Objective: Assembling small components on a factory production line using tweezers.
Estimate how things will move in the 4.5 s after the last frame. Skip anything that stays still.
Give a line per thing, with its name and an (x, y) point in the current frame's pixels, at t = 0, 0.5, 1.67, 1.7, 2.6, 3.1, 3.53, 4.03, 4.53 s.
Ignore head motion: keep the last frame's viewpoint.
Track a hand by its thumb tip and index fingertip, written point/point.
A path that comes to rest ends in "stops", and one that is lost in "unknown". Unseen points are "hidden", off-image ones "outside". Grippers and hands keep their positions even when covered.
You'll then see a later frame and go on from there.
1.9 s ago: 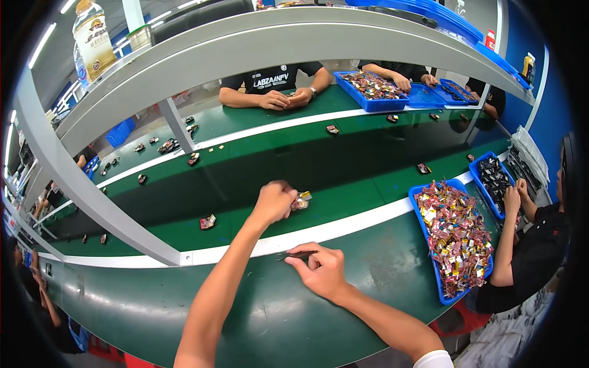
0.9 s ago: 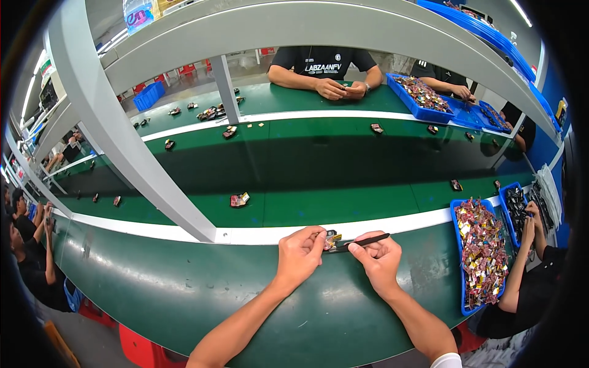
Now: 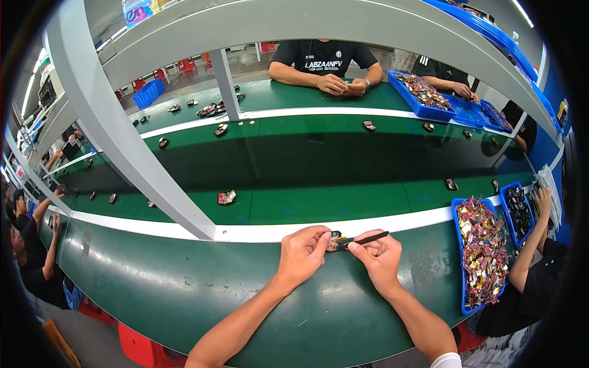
black tweezers: (363, 240) (367, 237) (366, 246) (366, 245) (363, 247) (361, 249) (354, 257) (343, 258) (346, 247)
small black casing with circuit board and battery: (335, 241) (344, 238) (346, 239) (346, 238) (344, 242) (342, 241) (350, 244) (359, 256) (336, 225)
left hand: (329, 234)/(330, 231) (327, 237)/(335, 228) (325, 236)/(334, 231) (324, 236)/(333, 231) (328, 241)/(333, 234) (326, 239)/(332, 233) (331, 245)/(332, 236) (323, 238)/(323, 234) (305, 210)/(305, 208)
right hand: (352, 246)/(358, 239) (361, 239)/(364, 235) (352, 247)/(358, 243) (352, 247)/(357, 243) (349, 250)/(356, 246) (349, 250)/(354, 246) (343, 255)/(348, 254) (339, 255)/(339, 254) (339, 247)/(344, 243)

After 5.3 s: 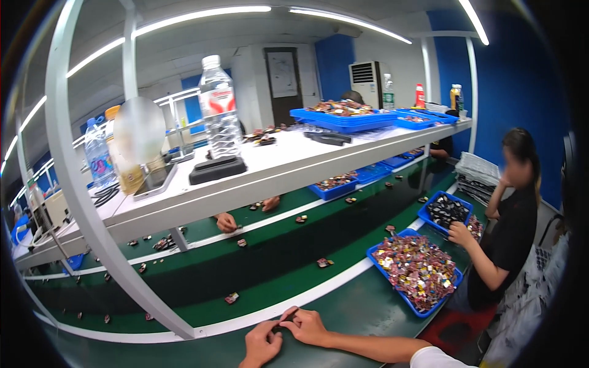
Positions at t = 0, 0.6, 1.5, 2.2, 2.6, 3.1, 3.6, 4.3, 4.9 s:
black tweezers: (285, 319) (287, 321) (283, 327) (294, 334) (301, 338) (307, 339) (302, 347) (301, 350) (315, 315)
left hand: (282, 332)/(280, 322) (283, 330)/(281, 326) (283, 332)/(279, 327) (277, 336)/(281, 327) (281, 336)/(278, 319) (293, 346)/(287, 317) (287, 342)/(287, 325) (292, 352)/(282, 357) (294, 347)/(283, 356)
right hand: (282, 323)/(284, 318) (281, 326)/(285, 320) (283, 328)/(283, 321) (278, 337)/(271, 311) (282, 331)/(276, 305) (294, 334)/(286, 330) (288, 337)/(298, 340) (291, 338)/(304, 341) (301, 306)/(293, 323)

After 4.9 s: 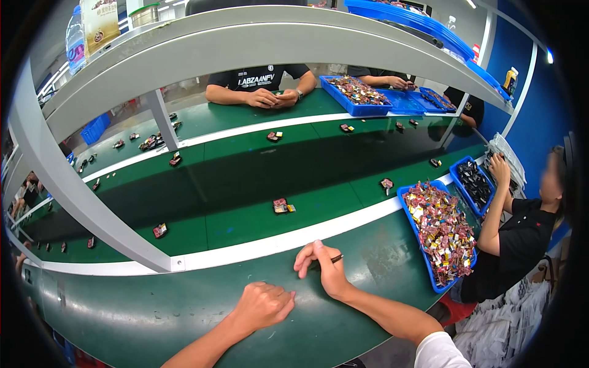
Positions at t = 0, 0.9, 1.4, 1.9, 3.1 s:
black tweezers: (329, 260) (308, 248) (306, 241) (317, 237) (308, 258)
small black casing with circuit board and battery: (282, 206) (282, 206) (280, 216) (282, 273) (263, 273)
left hand: (293, 295)/(278, 306) (262, 196)/(260, 191) (251, 206)/(244, 209) (256, 255)/(256, 252) (270, 267)/(268, 262)
right hand: (315, 244)/(299, 265) (296, 243)/(295, 237) (294, 245)/(293, 240) (305, 239)/(301, 231) (297, 268)/(301, 260)

